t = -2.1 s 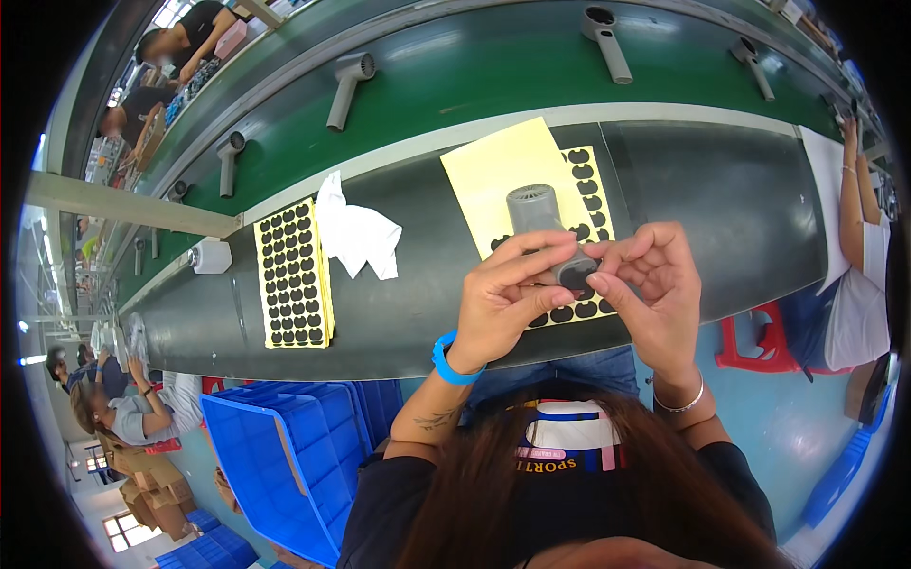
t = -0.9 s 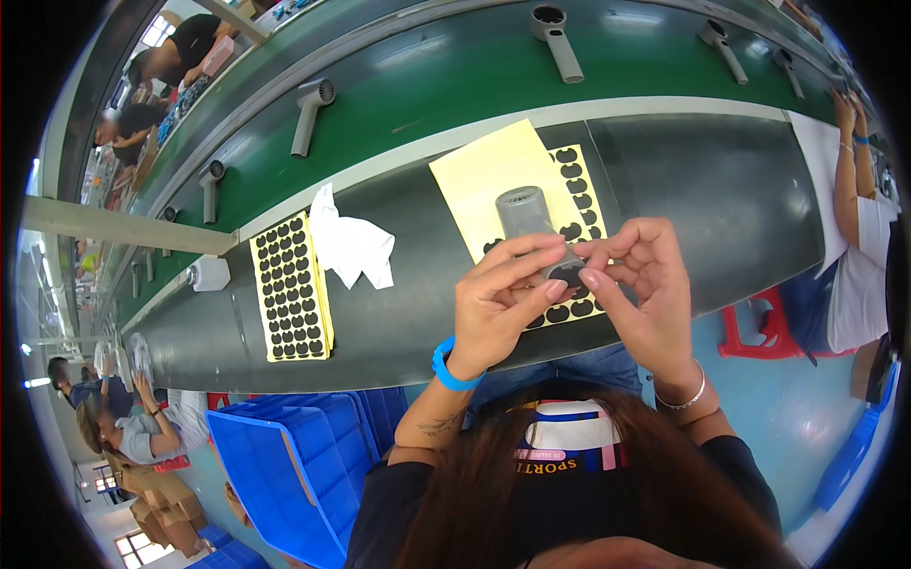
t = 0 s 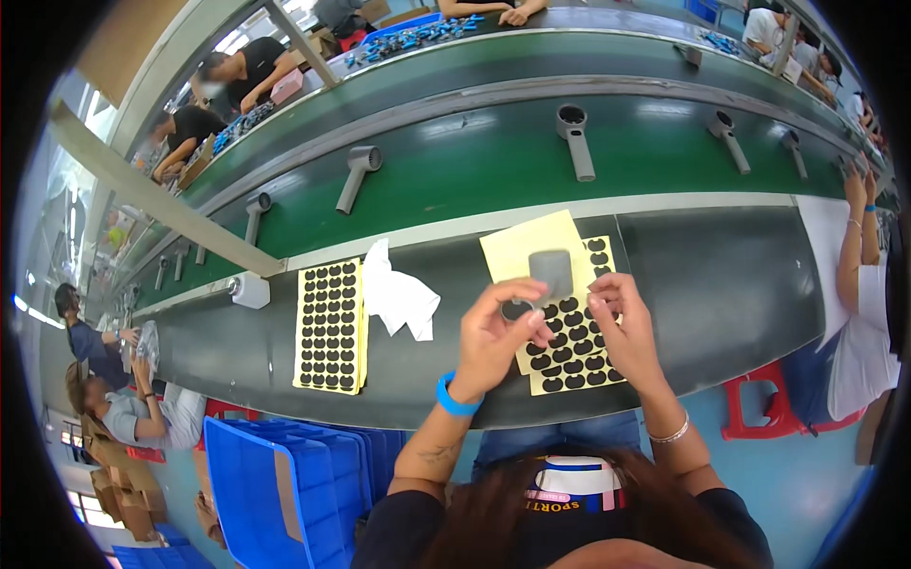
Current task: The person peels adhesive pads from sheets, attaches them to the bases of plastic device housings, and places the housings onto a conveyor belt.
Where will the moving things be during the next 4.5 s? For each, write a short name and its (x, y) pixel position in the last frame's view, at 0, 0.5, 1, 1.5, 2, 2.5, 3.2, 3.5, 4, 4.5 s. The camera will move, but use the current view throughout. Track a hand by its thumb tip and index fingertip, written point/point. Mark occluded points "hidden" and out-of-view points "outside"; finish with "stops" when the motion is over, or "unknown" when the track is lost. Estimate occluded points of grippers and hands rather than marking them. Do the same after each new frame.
gray plastic fan housing: (541, 284) (476, 137) (485, 150) stops
gray plastic fan housing: (575, 141) (575, 141) (575, 141) (575, 141) (525, 137) (553, 202) (556, 316) (565, 303) (567, 308) (570, 310)
black adhesive pad: (515, 309) (491, 172) hidden hidden hidden hidden hidden hidden hidden hidden
black adhesive pad: hidden hidden hidden hidden (583, 299) (598, 311) (579, 350) stops
left hand: (533, 315)/(534, 292) (480, 151)/(501, 161) (526, 240)/(536, 222) (555, 293)/(562, 275) (531, 176)/(507, 168) (532, 233)/(522, 197) (568, 363)/(577, 321) stops
right hand: (587, 306)/(592, 292) (568, 329)/(570, 317) (590, 303)/(588, 292) (581, 304)/(583, 298) (596, 296)/(599, 295) (614, 313)/(625, 299) (595, 347)/(618, 329) stops

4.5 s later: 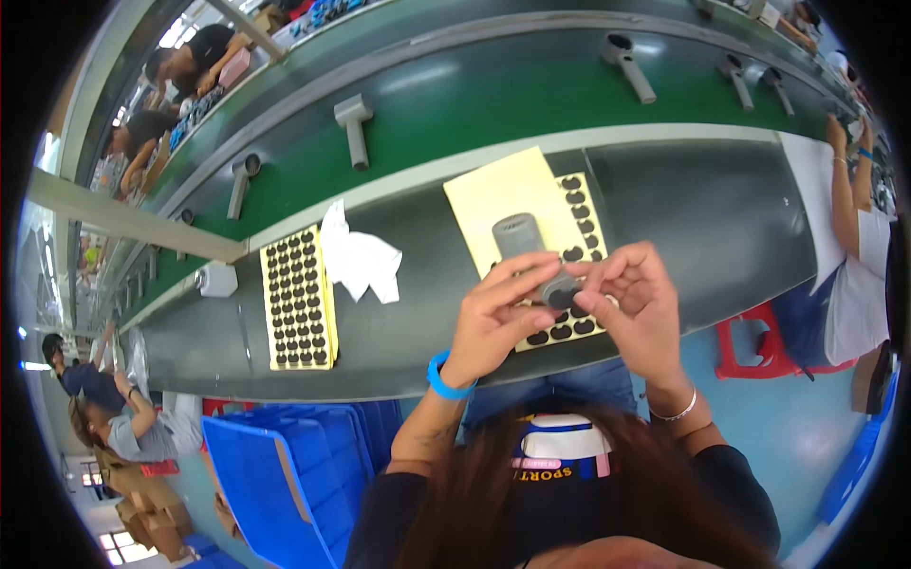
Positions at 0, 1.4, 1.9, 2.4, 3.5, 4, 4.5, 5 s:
gray plastic fan housing: (531, 255) (528, 242) (536, 243) (547, 234) (458, 194) (434, 65) (411, 88) (411, 88)
black adhesive pad: (562, 299) (563, 301) (563, 299) (565, 294) (514, 238) hidden hidden hidden
left hand: (550, 317)/(555, 262) (552, 316)/(557, 269) (552, 314)/(558, 269) (550, 308)/(559, 268) (534, 247)/(526, 214) (462, 126)/(459, 120) (511, 228)/(516, 201) (527, 231)/(541, 216)
right hand: (580, 297)/(605, 272) (581, 302)/(605, 275) (578, 301)/(603, 273) (582, 292)/(605, 262) (546, 264)/(553, 255) (546, 276)/(550, 271) (581, 254)/(579, 248) (544, 260)/(547, 255)

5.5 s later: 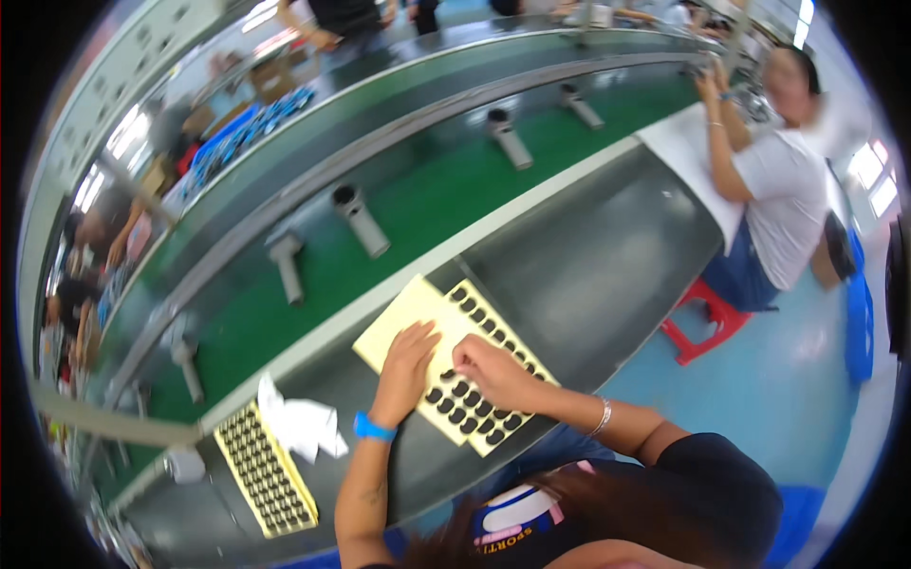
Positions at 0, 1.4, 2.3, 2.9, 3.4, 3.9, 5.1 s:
gray plastic fan housing: (360, 219) (401, 301) (422, 398) (420, 393) (418, 393) (418, 396) (381, 435)
black adhesive pad: (448, 376) (458, 359) (478, 392) (484, 387) (483, 387) (481, 387) (434, 390)
left hand: (431, 353)/(440, 335) (357, 334)/(334, 313) (482, 409)/(463, 373) (483, 404)/(468, 370) (481, 404)/(469, 371) (477, 403)/(468, 372) (419, 393)/(426, 359)
right hand: (460, 367)/(463, 363) (467, 349)/(468, 347) (496, 383)/(505, 350) (503, 380)/(514, 347) (503, 381)/(516, 349) (500, 380)/(513, 350) (482, 356)/(486, 324)

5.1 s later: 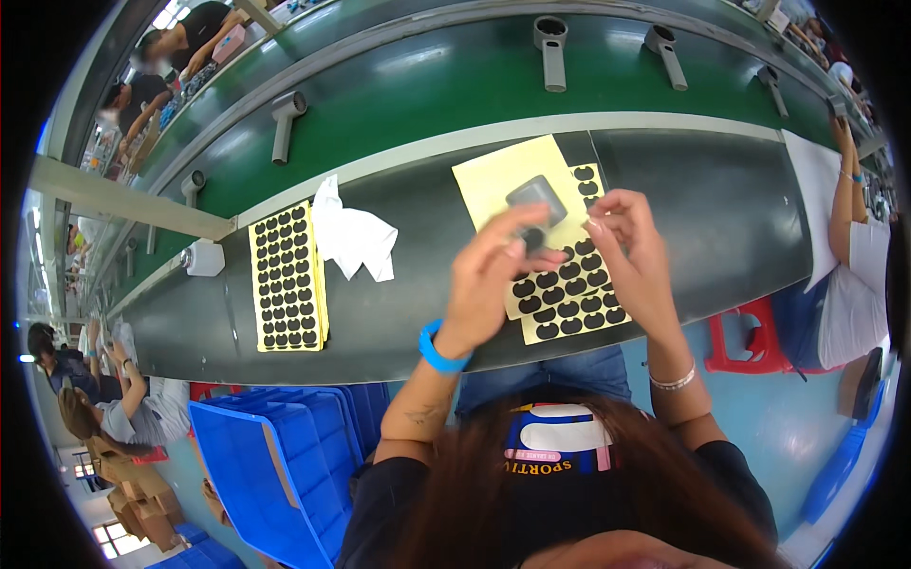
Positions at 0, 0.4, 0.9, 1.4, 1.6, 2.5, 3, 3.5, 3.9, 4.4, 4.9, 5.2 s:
gray plastic fan housing: (534, 213) (422, 72) (417, 52) (295, 117) stops
gray plastic fan housing: (551, 53) (551, 53) (551, 53) (510, 45) (490, 60) (534, 223) (542, 225) (543, 223) (544, 222) (545, 223) (551, 226) (555, 226)
black adhesive pad: (530, 239) (443, 96) hidden hidden hidden hidden hidden hidden hidden hidden hidden hidden
black adhesive pad: hidden hidden hidden hidden hidden (597, 271) (578, 267) (579, 267) (578, 268) (576, 268) (581, 270) (587, 270)
partly used yellow pad sheet: (524, 222) (524, 222) (524, 222) (531, 207) (542, 203) (536, 212) stops
left hand: (513, 235)/(534, 204) (467, 100)/(462, 86) (468, 80)/(466, 75) (500, 65)/(486, 67) (476, 51)/(464, 40) (540, 270)/(545, 234) (566, 299)/(568, 236) (566, 287)/(573, 236) (564, 284)/(571, 237) (564, 284)/(571, 240) (570, 286)/(577, 245) (572, 289)/(582, 247)
right hand: (586, 231)/(602, 201) (560, 237)/(565, 207) (533, 239)/(533, 228) (527, 242)/(526, 235) (538, 231)/(538, 226) (608, 270)/(608, 255) (595, 269)/(619, 226) (600, 269)/(621, 228) (599, 269)/(621, 228) (598, 268)/(619, 228) (602, 266)/(619, 226) (607, 265)/(628, 225)

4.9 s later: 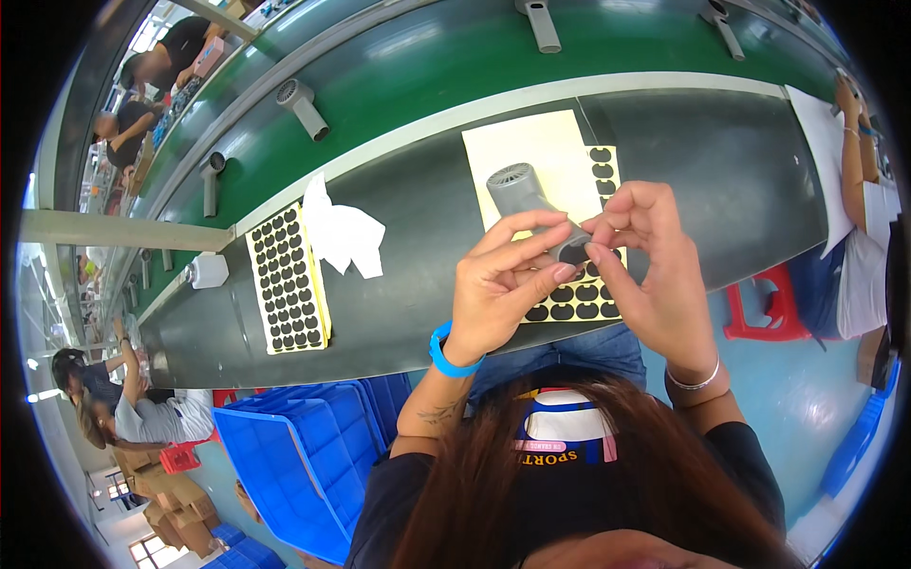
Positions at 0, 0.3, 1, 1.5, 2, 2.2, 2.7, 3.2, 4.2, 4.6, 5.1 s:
gray plastic fan housing: (532, 211) (537, 210) (480, 188) (397, 37) (372, 74) stops
gray plastic fan housing: (539, 23) (539, 23) (539, 23) (539, 23) (539, 23) (480, 6) (530, 71) (528, 171) (548, 201) (547, 194) (551, 191)
black adhesive pad: (574, 253) (580, 253) (456, 196) hidden hidden hidden hidden hidden hidden hidden hidden
black adhesive pad: hidden hidden hidden hidden hidden hidden hidden (606, 196) (575, 240) (587, 235) (589, 240)
left hand: (564, 271)/(568, 226) (567, 273)/(574, 228) (457, 197)/(464, 169) (437, 64)/(431, 57) (473, 59)/(455, 62) (486, 54)/(458, 68) (498, 143)/(488, 108) (542, 200)/(525, 162) (560, 246)/(565, 202) (574, 254)/(576, 203) (573, 257)/(580, 203)
right hand: (597, 248)/(611, 203) (602, 246)/(621, 201) (577, 241)/(579, 219) (596, 185)/(595, 167) (592, 216)/(592, 203) (589, 205)/(589, 187) (588, 203)/(595, 188) (600, 199)/(602, 188) (600, 237)/(624, 191) (608, 235)/(634, 196) (610, 235)/(635, 195)

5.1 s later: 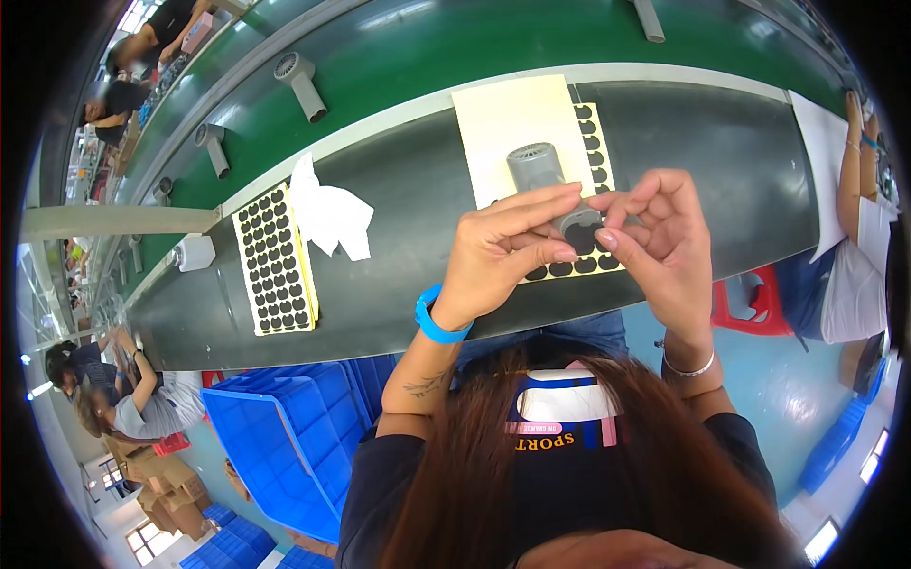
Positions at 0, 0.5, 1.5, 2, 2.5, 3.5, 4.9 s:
gray plastic fan housing: (548, 188) (552, 190) (563, 186) (563, 187) (563, 191) (384, 27) (347, 51)
gray plastic fan housing: (648, 18) (648, 18) (648, 18) (648, 18) (648, 18) (648, 18) (498, 193)
left hand: (564, 251)/(575, 197) (564, 248)/(577, 203) (562, 245)/(577, 205) (564, 244)/(577, 206) (569, 248)/(585, 211) (430, 69)/(426, 59) (517, 247)/(512, 200)
right hand: (603, 232)/(632, 195) (605, 234)/(633, 197) (603, 232)/(635, 199) (603, 235)/(631, 200) (606, 236)/(633, 200) (559, 205)/(562, 196) (569, 238)/(596, 194)

